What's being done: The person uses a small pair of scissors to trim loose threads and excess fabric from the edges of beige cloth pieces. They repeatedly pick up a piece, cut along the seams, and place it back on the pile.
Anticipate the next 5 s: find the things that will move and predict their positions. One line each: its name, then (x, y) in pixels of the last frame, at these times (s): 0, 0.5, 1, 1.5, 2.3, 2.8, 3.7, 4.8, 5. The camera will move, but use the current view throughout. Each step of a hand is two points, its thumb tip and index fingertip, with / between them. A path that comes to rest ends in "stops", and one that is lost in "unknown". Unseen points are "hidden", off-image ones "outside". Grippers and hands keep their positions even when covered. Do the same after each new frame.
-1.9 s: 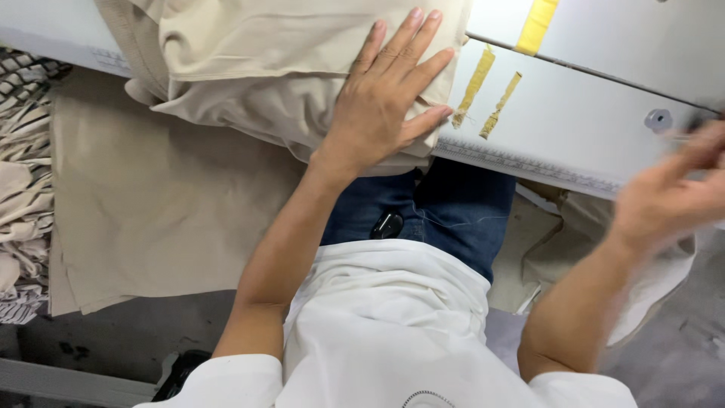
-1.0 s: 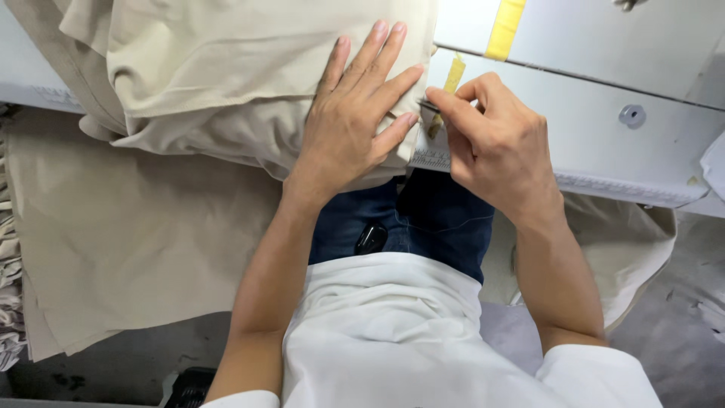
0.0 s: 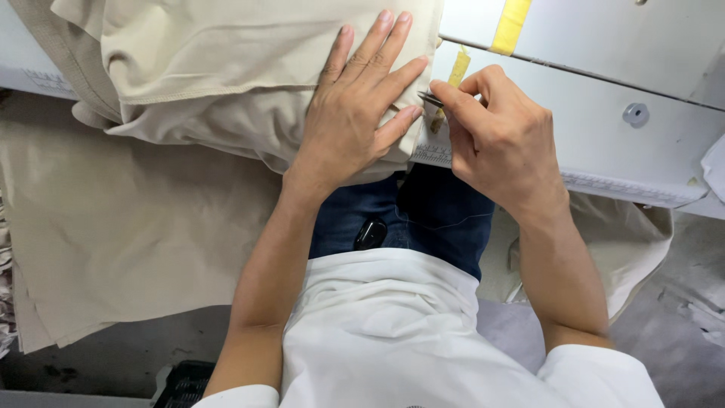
small black thread snips: (436, 101) (433, 99) (445, 104) (402, 79) (561, 191) (375, 202) (445, 153) (438, 159) (448, 155)
beige seamed garment: (249, 62) (247, 57) (248, 65) (237, 44) (265, 0) (15, 184) (235, 129) stops
left hand: (419, 111)/(429, 63) (419, 108)/(428, 62) (421, 109)/(430, 66) (399, 103)/(408, 66) (503, 153)/(528, 14) (315, 157)/(283, 91) (421, 163)/(418, 134) stops
right hand: (468, 112)/(437, 91) (466, 111)/(431, 92) (451, 104)/(439, 90) (427, 88)/(419, 66) (532, 184)/(539, 158) (351, 178)/(319, 151) (479, 173)/(443, 139) (472, 168)/(439, 145) (481, 165)/(449, 144)

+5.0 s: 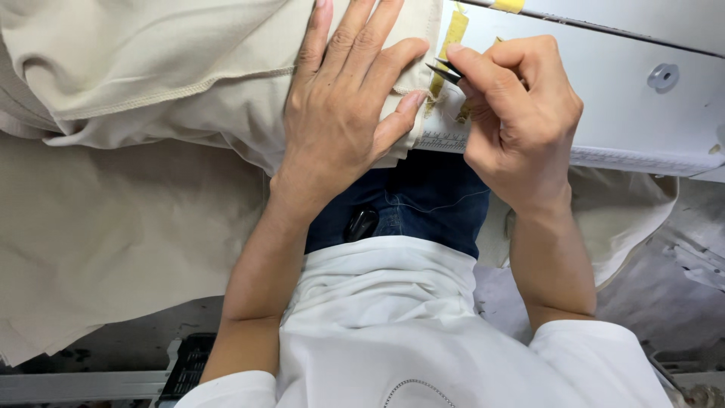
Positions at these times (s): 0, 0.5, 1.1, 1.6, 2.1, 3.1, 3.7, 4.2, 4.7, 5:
small black thread snips: (453, 75) (445, 84) (443, 84) (444, 85) (442, 85) (442, 90) (443, 85) (440, 84) (426, 77) (442, 78)
beige seamed garment: (210, 62) (208, 57) (213, 53) (210, 48) (214, 52) (199, 48) (205, 46) (201, 38) (181, 16) outside
left hand: (419, 89)/(419, 51) (423, 86)/(419, 53) (421, 87)/(421, 55) (423, 87)/(420, 54) (424, 87)/(420, 53) (424, 89)/(421, 56) (422, 88)/(422, 52) (424, 88)/(422, 52) (407, 93)/(405, 46) (411, 89)/(395, 81)
right hand: (489, 85)/(455, 60) (495, 113)/(445, 70) (500, 112)/(443, 69) (479, 94)/(447, 75) (491, 109)/(448, 75) (479, 101)/(448, 78) (491, 97)/(444, 77) (470, 95)/(446, 75) (459, 90)/(435, 72) (465, 79)/(450, 63)

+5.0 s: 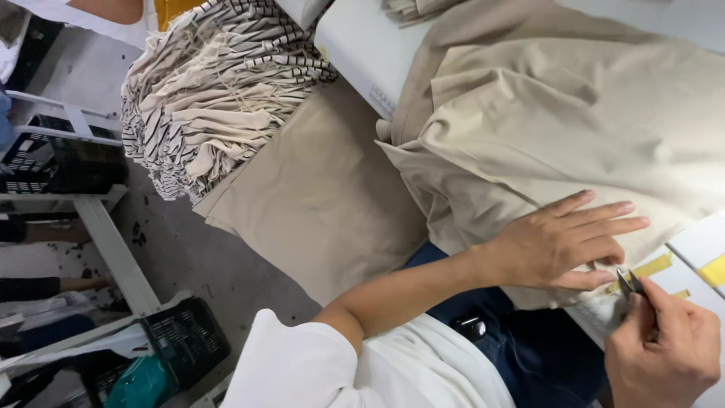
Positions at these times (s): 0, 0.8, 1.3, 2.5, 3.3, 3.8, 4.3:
small black thread snips: (634, 289) (644, 302) (649, 306) (693, 323) (678, 314) (695, 304) outside
beige seamed garment: (555, 142) (551, 146) (555, 144) (597, 137) (586, 120) (552, 145) (551, 152)
left hand: (619, 277)/(610, 265) (618, 269)/(609, 265) (621, 272)/(613, 267) (627, 285)/(625, 278) (636, 276)/(635, 277) (623, 282)/(618, 276) (634, 271)/(644, 261)
right hand: (651, 303)/(651, 285) (650, 301)/(653, 288) (656, 312)/(661, 294) (695, 328)/(698, 308) (672, 327)/(683, 314) (707, 323)/(719, 305) outside

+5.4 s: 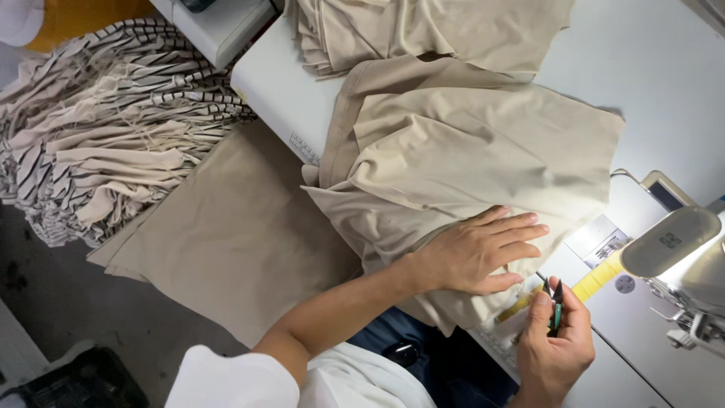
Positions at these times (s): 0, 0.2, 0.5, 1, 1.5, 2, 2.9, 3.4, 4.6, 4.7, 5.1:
small black thread snips: (555, 300) (547, 296) (546, 297) (546, 290) (531, 277) (528, 278) (538, 277) (549, 301) (524, 274) stops
beige seamed garment: (464, 181) (456, 179) (453, 192) (436, 213) (431, 210) (430, 204) (427, 200) (421, 202) (432, 207) stops
left hand: (522, 287)/(537, 265) (507, 282)/(532, 256) (522, 275)/(529, 260) (522, 286)/(533, 266) (517, 271)/(524, 264) (516, 268)/(524, 259) (513, 268)/(524, 259) (509, 275)/(525, 253) (507, 270)/(513, 258) stops
right hand: (547, 305)/(562, 293) (539, 299)/(549, 287) (540, 299)/(550, 290) (554, 305)/(550, 288) (547, 296)/(540, 275) (552, 293)/(535, 271) (551, 289)/(545, 274) (541, 296)/(540, 284) (534, 281)/(531, 268) stops

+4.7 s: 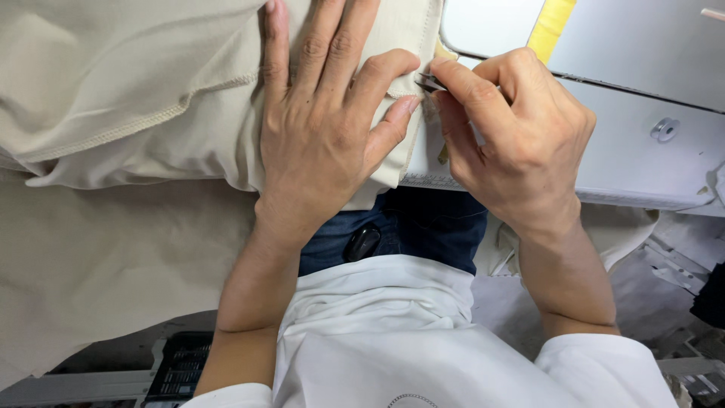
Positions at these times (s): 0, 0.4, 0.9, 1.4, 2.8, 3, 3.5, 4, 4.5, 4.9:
small black thread snips: (435, 84) (435, 82) (435, 83) (434, 83) (448, 93) (444, 88) (440, 87) (436, 88) (456, 95) (477, 101)
beige seamed garment: (215, 79) (210, 82) (211, 81) (212, 82) (210, 85) (213, 85) (211, 82) (211, 81) (206, 86) (200, 73)
right hand: (458, 83)/(442, 67) (456, 81)/(442, 68) (451, 81)/(442, 67) (453, 84)/(440, 69) (448, 87)/(451, 80) (446, 85)/(448, 80) (445, 84)/(446, 81) (444, 84)/(444, 80) (439, 90)/(444, 78) (439, 97)/(461, 63)

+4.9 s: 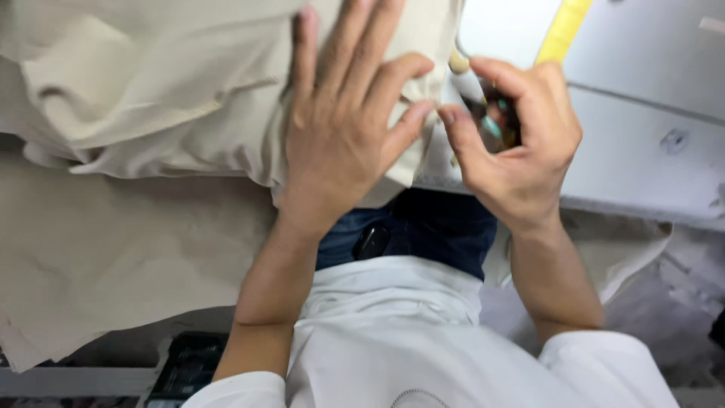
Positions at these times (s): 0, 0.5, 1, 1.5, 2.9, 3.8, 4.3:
small black thread snips: (487, 111) (470, 95) (510, 54) (530, 72) (443, 165) (441, 194) (580, 270)
beige seamed garment: (232, 79) outside outside outside (240, 24) (247, 13) (219, 67)
left hand: (432, 104)/(420, 74) (439, 126)/(424, 69) (434, 93)/(420, 55) (433, 93)/(427, 57) (419, 84)/(417, 76) (412, 111)/(418, 106) outside/(221, 383)
right hand: (452, 107)/(473, 75) (457, 102)/(453, 67) (487, 58)/(493, 44) (505, 51)/(509, 51) (448, 186)/(441, 141) (456, 184)/(449, 156) (568, 269)/(569, 249)

